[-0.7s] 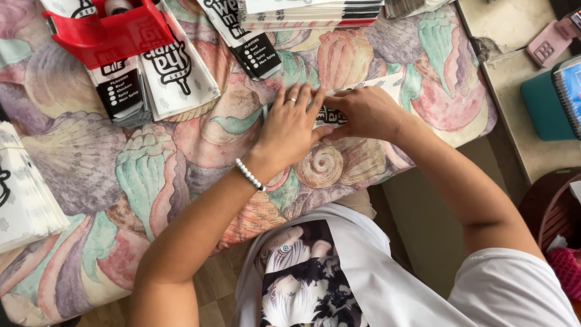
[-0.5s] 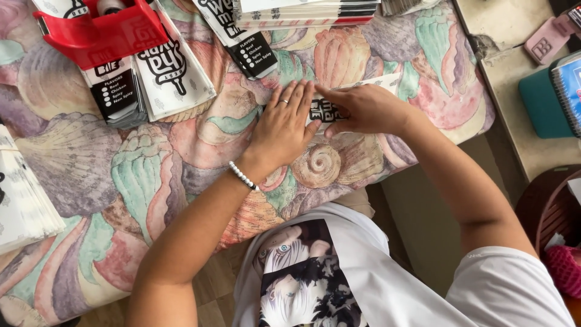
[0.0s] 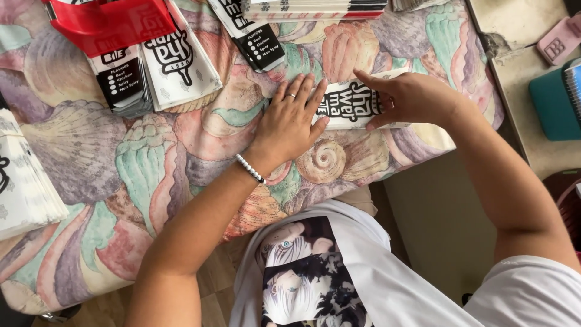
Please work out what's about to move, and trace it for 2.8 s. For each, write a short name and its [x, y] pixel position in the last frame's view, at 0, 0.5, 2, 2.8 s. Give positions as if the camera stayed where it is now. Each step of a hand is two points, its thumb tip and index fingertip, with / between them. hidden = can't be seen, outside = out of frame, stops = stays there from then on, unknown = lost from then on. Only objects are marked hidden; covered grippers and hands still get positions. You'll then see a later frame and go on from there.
left hand: [328, 119]/[324, 82] [333, 127]/[324, 93] [329, 130]/[328, 82] [330, 132]/[323, 73]
right hand: [368, 132]/[361, 77] [372, 135]/[362, 79] [379, 137]/[360, 58] [381, 129]/[356, 78]

